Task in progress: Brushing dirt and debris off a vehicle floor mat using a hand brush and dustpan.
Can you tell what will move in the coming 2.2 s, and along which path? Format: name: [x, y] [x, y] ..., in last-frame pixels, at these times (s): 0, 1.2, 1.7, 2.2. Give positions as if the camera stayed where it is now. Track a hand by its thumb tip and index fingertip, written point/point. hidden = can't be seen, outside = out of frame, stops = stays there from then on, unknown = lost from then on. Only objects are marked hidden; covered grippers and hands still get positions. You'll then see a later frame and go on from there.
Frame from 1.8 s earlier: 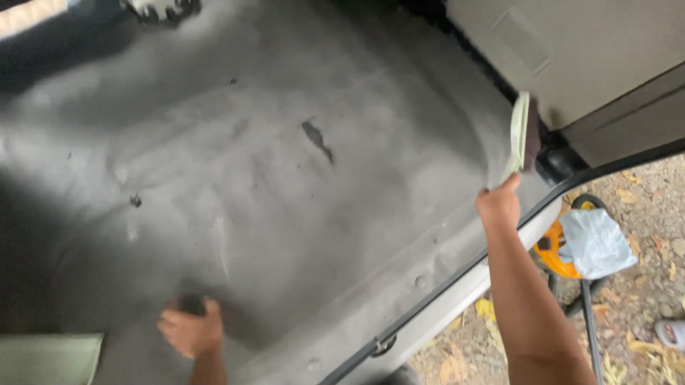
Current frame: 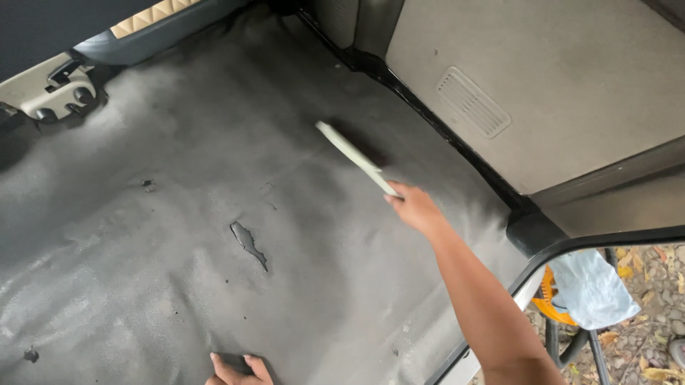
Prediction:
pale green hand brush: [353, 155] [355, 135] [343, 71] [205, 220]
right hand: [395, 193]/[392, 183] [380, 185]/[380, 174] [373, 124]/[372, 107] [281, 244]/[271, 230]

